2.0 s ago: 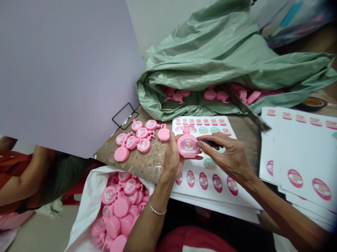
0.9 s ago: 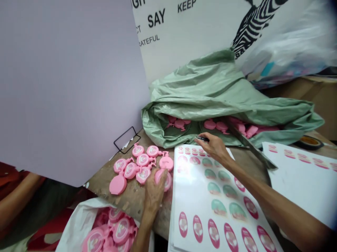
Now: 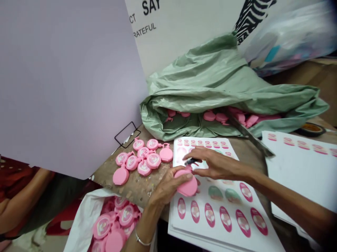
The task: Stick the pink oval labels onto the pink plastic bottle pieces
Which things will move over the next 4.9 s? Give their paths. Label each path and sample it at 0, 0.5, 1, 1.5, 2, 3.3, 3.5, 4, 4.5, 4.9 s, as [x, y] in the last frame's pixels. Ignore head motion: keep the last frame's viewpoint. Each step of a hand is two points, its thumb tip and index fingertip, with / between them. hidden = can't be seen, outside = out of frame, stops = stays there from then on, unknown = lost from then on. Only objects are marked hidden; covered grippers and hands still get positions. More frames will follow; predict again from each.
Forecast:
black tweezers: [192, 161] [193, 158] [190, 159] [208, 164] [210, 175] [204, 171] [212, 155] [214, 125] [209, 145] [204, 168]
pink plastic bottle piece: [186, 183] [177, 171] [178, 171] [179, 170] [185, 172] [186, 173] [189, 174] [148, 157] [156, 164] [156, 164]
pink plastic bottle piece: hidden hidden hidden hidden hidden hidden hidden [210, 115] [206, 116] [189, 161]
pink oval label: hidden hidden hidden [186, 165] [185, 175] [186, 175] [189, 174] hidden hidden hidden
left hand: [188, 170]/[189, 170] [181, 165]/[178, 160] [181, 165]/[179, 160] [170, 159]/[178, 159] [167, 159]/[185, 161] [192, 176]/[189, 164] [197, 181]/[193, 166] [155, 154]/[150, 151] [172, 159]/[173, 160] [192, 156]/[195, 156]
right hand: [193, 166]/[185, 160] [191, 158]/[192, 159] [184, 158]/[189, 159] [194, 162]/[192, 159] [194, 173]/[191, 168] [199, 170]/[196, 161] [196, 169]/[201, 146] [209, 127]/[212, 125] [200, 117]/[205, 118] [193, 170]/[189, 160]

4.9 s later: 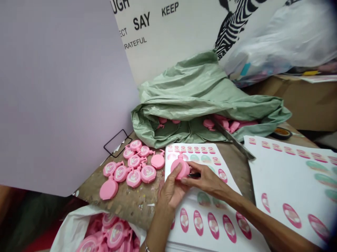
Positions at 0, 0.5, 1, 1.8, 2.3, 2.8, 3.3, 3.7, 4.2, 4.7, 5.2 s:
black tweezers: [194, 175] [194, 154] [195, 156] [201, 147] [206, 170] [205, 170] [203, 169] [202, 168] [202, 145] hidden hidden
pink plastic bottle piece: [180, 169] [176, 162] [177, 162] [174, 161] [182, 169] [182, 169] [181, 169] [181, 170] [172, 173] [144, 157] [146, 160]
pink plastic bottle piece: hidden hidden hidden hidden hidden hidden [211, 125] [211, 125] [211, 125] [209, 124] [178, 181]
pink oval label: hidden hidden hidden [187, 148] [182, 168] [182, 168] [181, 168] [182, 169] [172, 171] hidden hidden
left hand: [183, 163]/[186, 163] [179, 156]/[177, 156] [179, 155]/[177, 154] [174, 155]/[174, 153] [170, 160]/[180, 157] [170, 160]/[180, 157] [169, 160]/[181, 158] [179, 165]/[181, 159] [176, 168]/[172, 164] [147, 158]/[138, 149] [182, 171]/[184, 168]
right hand: [184, 178]/[181, 168] [192, 154]/[191, 154] [193, 155]/[192, 156] [191, 147]/[195, 150] [192, 168]/[189, 164] [190, 168]/[189, 165] [190, 168]/[189, 165] [190, 167]/[190, 163] [195, 148]/[199, 140] [208, 131]/[210, 131] [186, 157]/[190, 163]

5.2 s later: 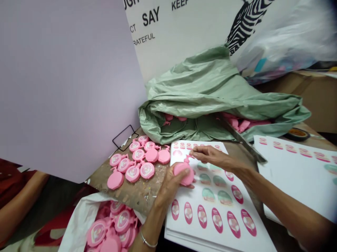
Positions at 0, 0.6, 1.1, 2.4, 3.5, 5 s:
black tweezers: hidden [186, 151] [187, 151] [210, 171] [207, 170] [199, 160]
pink plastic bottle piece: [184, 174] [173, 164] [174, 165] [190, 176] stops
pink oval label: [177, 153] [177, 154] [177, 154] [189, 171] stops
left hand: [187, 166]/[188, 164] [175, 158]/[173, 156] [175, 159]/[174, 157] [177, 161]/[188, 160] [175, 161]/[187, 159] [181, 164]/[184, 162]
right hand: [192, 153]/[195, 159] [186, 150]/[186, 151] [183, 151]/[186, 151] [197, 172]/[195, 168] [195, 172]/[194, 168] [191, 165]/[202, 148]

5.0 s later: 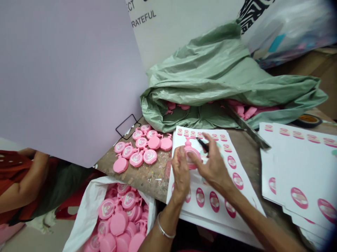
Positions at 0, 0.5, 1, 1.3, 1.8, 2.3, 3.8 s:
black tweezers: [203, 145] [206, 147] [213, 146] stops
pink plastic bottle piece: [150, 157] [150, 157] [150, 157] [134, 181] hidden hidden hidden
pink plastic bottle piece: [154, 143] [154, 143] [154, 143] [137, 164] hidden hidden hidden
pink plastic bottle piece: [191, 157] [162, 158] [162, 168] [143, 191] hidden hidden hidden
bunch of pink bottle pieces: [135, 148] [135, 148] [136, 152] [122, 179] [133, 135] [134, 148] hidden
white woven sack: [113, 216] [113, 216] [113, 216] [113, 216] [113, 216] [113, 216] outside
left hand: [184, 149]/[187, 147] [163, 153]/[163, 151] [119, 141]/[125, 142] [114, 153]/[125, 157] [112, 150]/[120, 150] [137, 132]/[142, 136] [38, 229]/[30, 230]
right hand: [194, 150]/[206, 134] [203, 145]/[203, 146] [152, 149]/[157, 136] [134, 167]/[138, 155] [140, 149]/[140, 140] [139, 140]/[141, 134] [136, 224]/[147, 234]

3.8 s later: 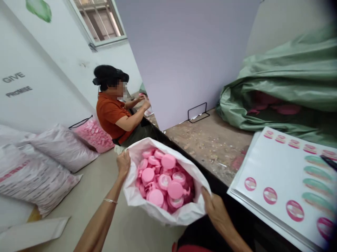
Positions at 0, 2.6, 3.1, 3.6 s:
white woven sack: [164, 182] [183, 178] [188, 160] hidden
left hand: [135, 144]/[131, 143] [169, 218]/[164, 218] [242, 179]/[237, 181] [258, 131]/[259, 130]
right hand: [196, 176]/[201, 190] [206, 177]/[202, 180] outside unknown

